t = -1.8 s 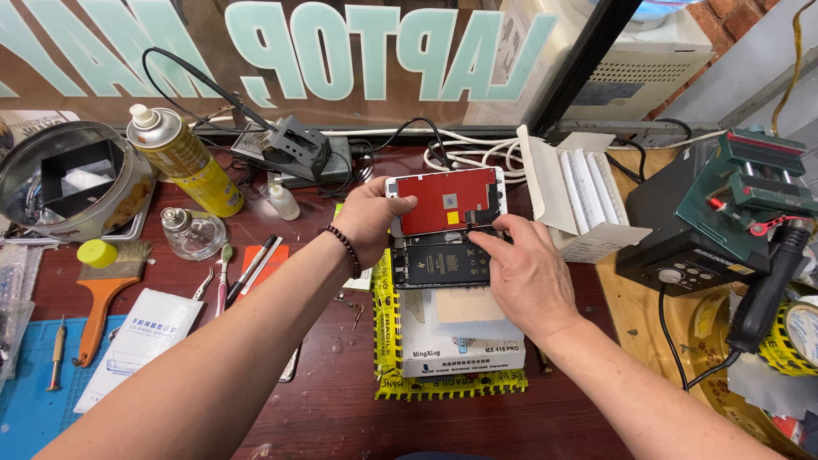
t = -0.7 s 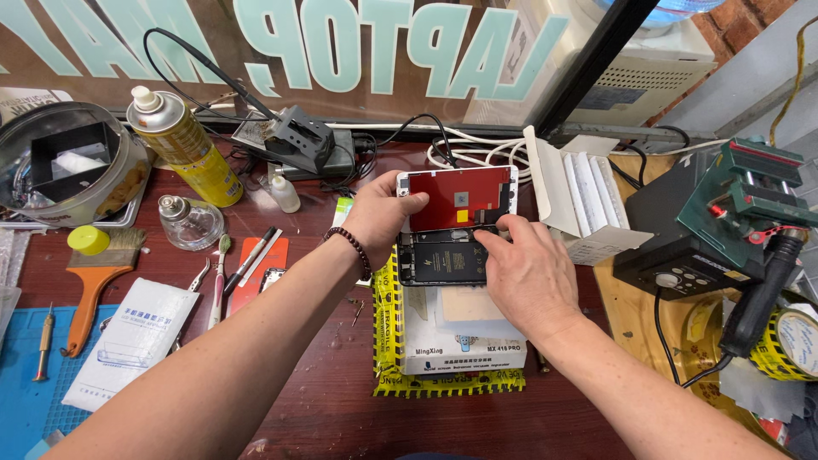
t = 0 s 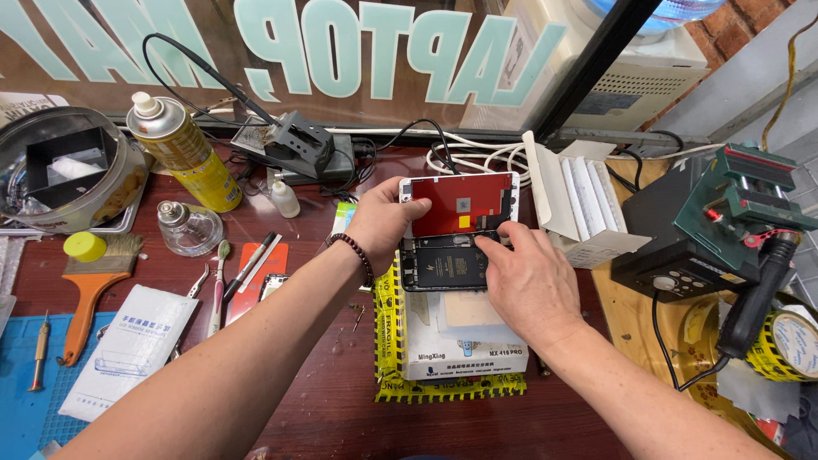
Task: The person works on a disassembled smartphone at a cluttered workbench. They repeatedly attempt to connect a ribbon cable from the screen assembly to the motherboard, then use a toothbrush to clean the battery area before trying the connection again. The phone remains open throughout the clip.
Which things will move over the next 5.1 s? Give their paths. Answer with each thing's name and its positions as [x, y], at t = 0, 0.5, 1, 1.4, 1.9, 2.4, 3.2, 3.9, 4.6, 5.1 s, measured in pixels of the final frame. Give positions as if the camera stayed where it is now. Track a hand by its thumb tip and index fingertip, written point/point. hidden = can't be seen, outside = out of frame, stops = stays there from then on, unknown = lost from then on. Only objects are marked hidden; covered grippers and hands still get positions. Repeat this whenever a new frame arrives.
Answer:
right hand: [492, 262]/[480, 242] [492, 263]/[480, 242] [497, 261]/[479, 244] [495, 258]/[479, 245] [493, 260]/[480, 244] [488, 256]/[485, 254] [500, 248]/[489, 236] [500, 247]/[488, 235] [493, 259]/[477, 244] [486, 256]/[478, 249]

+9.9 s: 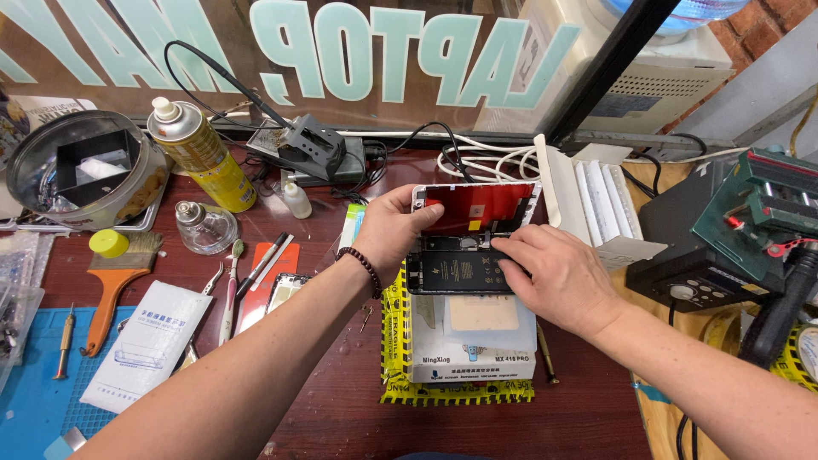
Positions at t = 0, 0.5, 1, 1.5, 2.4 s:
right hand: [505, 266]/[498, 244] [495, 268]/[490, 251] [499, 271]/[489, 252] [492, 255]/[496, 252] [493, 251]/[494, 243]

